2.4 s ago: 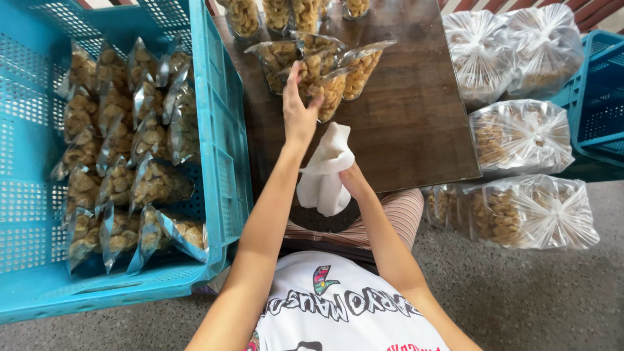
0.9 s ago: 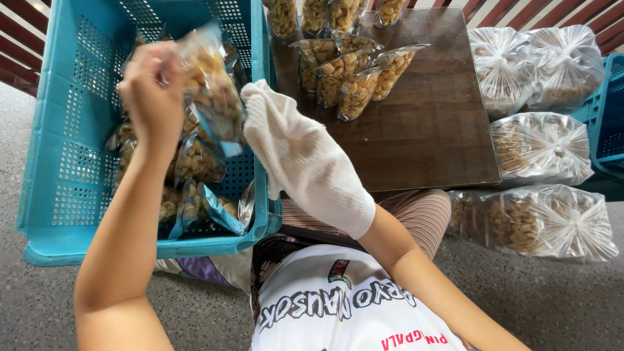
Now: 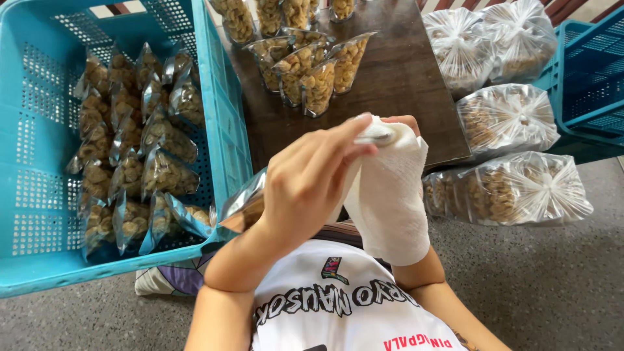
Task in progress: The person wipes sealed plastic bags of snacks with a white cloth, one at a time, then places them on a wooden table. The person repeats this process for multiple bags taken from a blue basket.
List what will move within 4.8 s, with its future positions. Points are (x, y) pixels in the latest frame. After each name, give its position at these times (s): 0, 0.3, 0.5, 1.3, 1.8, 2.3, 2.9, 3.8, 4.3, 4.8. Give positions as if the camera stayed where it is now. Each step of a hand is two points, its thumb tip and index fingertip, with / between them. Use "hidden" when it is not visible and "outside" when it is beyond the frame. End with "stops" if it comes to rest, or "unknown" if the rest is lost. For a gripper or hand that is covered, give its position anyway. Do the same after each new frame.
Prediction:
white cloth: (388, 190) (404, 188) (395, 200) (359, 184) (387, 191) (392, 191) (381, 193) (391, 170) (392, 183) (394, 179)
clear snack pouch with silver back: (349, 180) (337, 170) (327, 195) (326, 229) (337, 227) (329, 221) (328, 223) (333, 216) (330, 215) (337, 217)
left hand: (364, 149)/(360, 123) (345, 113)/(343, 110) (328, 134)/(326, 137) (327, 166)/(331, 156) (329, 179)/(345, 168) (319, 161)/(328, 163) (319, 167)/(330, 158) (323, 156)/(326, 152) (318, 157)/(321, 165) (325, 159)/(331, 156)
right hand: (361, 134)/(379, 120) (378, 143)/(384, 144) (361, 159)/(369, 157) (333, 191)/(337, 165) (340, 178)/(334, 165) (348, 183)/(347, 167) (338, 186)/(332, 162) (342, 164)/(341, 157) (340, 174)/(333, 169) (342, 170)/(330, 160)

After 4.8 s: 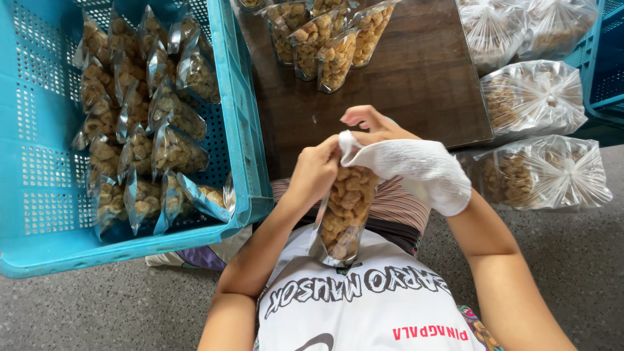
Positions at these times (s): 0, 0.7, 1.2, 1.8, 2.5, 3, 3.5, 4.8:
white cloth: (409, 168) (393, 192) (368, 188) (349, 162) (344, 174) (364, 195) (370, 143) (353, 138)
clear snack pouch with silver back: (347, 207) (336, 182) (336, 149) (326, 157) (306, 136) (316, 126) (347, 140) (364, 66)
left hand: (336, 145)/(342, 141) (304, 123)/(311, 130) (336, 133)/(325, 109) (344, 162)/(335, 133) (318, 136)/(315, 128) (301, 111)/(312, 108) (347, 159)/(339, 129) (353, 66)/(359, 47)
right hand: (354, 157)/(341, 145) (362, 157)/(374, 146) (344, 147)/(338, 147) (343, 129)/(323, 123) (321, 144)/(330, 118) (339, 190)/(362, 159) (348, 160)/(353, 136) (376, 83)/(336, 85)

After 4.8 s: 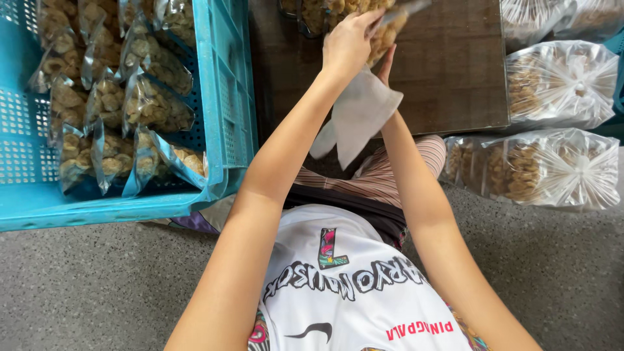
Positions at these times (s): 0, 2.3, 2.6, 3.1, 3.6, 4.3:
white cloth: (359, 115) (377, 130) (388, 158) (399, 158) (349, 160) (352, 152)
clear snack pouch with silver back: (179, 18) hidden (319, 181) (327, 197) (321, 208) (321, 202)
right hand: (395, 54)/(349, 50) (379, 109)/(376, 96) (370, 146)/(369, 131) (389, 157)/(399, 142) (340, 157)/(338, 134) (350, 165)/(340, 136)

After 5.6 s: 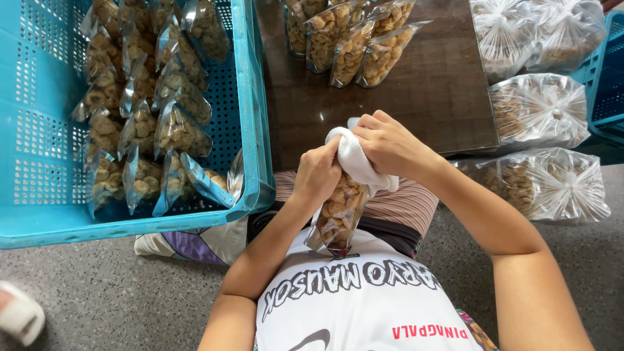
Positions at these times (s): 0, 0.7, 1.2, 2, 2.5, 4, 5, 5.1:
white cloth: (359, 159) (389, 151) (371, 150) (354, 93) (353, 154) (358, 147) (349, 154) (350, 143)
clear snack pouch with silver back: (339, 208) (344, 166) (339, 145) (329, 157) (321, 143) (346, 115) (370, 88) (363, 89)
left hand: (335, 153)/(341, 144) (315, 102)/(322, 109) (354, 130)/(327, 107) (326, 143)/(344, 125) (323, 149)/(325, 123) (340, 124)/(339, 96) (360, 85)/(369, 60) (350, 83)/(363, 59)
right hand: (365, 157)/(353, 148) (383, 141)/(373, 132) (356, 145)/(352, 139) (338, 148)/(341, 121) (342, 150)/(341, 146) (346, 168)/(347, 152) (356, 131)/(358, 120) (350, 122)/(358, 106)

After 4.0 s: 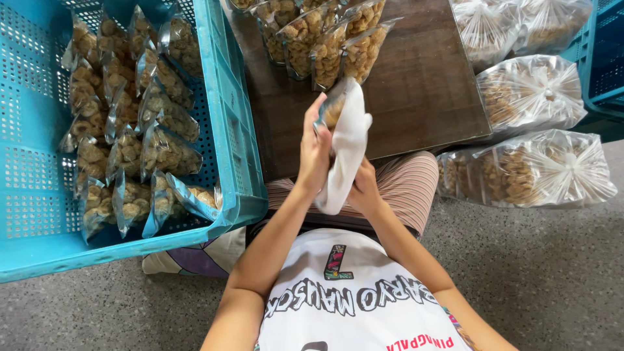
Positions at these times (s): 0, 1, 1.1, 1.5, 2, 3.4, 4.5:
white cloth: (346, 148) (344, 152) (344, 141) (332, 122) (341, 119) (235, 113) (360, 205)
clear snack pouch with silver back: (333, 115) (360, 82) (353, 84) (338, 58) (335, 53) stops
clear snack pouch with silver back: (180, 45) (180, 45) (180, 45) (180, 45) (180, 45) (116, 34) (312, 226)
left hand: (323, 128)/(322, 98) (345, 83)/(351, 57) (336, 82)/(346, 56) (322, 52)/(307, 39) (320, 70)/(309, 49) outside/(52, 11) (315, 164)/(309, 165)
right hand: (336, 171)/(336, 155) (349, 128)/(351, 116) (342, 119)/(349, 103) (325, 81)/(343, 64) (347, 94)/(338, 92) (201, 94)/(199, 86) (340, 192)/(339, 177)

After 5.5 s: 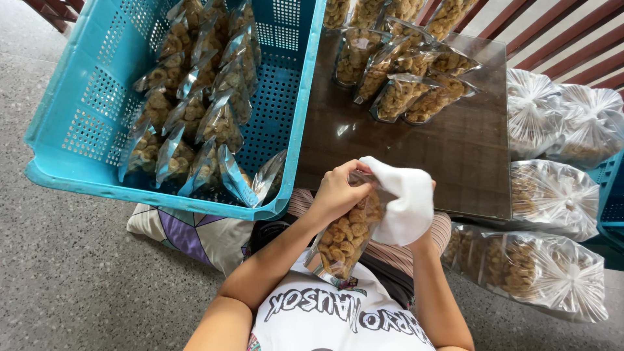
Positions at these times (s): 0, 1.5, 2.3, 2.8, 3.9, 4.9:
white cloth: (403, 202) (400, 197) (417, 199) (429, 199) (459, 187) (408, 161)
clear snack pouch with silver back: (346, 229) (354, 242) (355, 242) (371, 229) (383, 200) (385, 158)
left hand: (374, 183)/(370, 171) (381, 189)/(392, 178) (373, 189)/(386, 182) (384, 195)/(383, 190) (375, 130)/(378, 133) (387, 133)/(395, 126)
right hand: (381, 210)/(388, 192) (394, 219)/(399, 195) (399, 220)/(412, 203) (414, 212)/(413, 188) (468, 212)/(447, 172) (392, 182)/(395, 166)

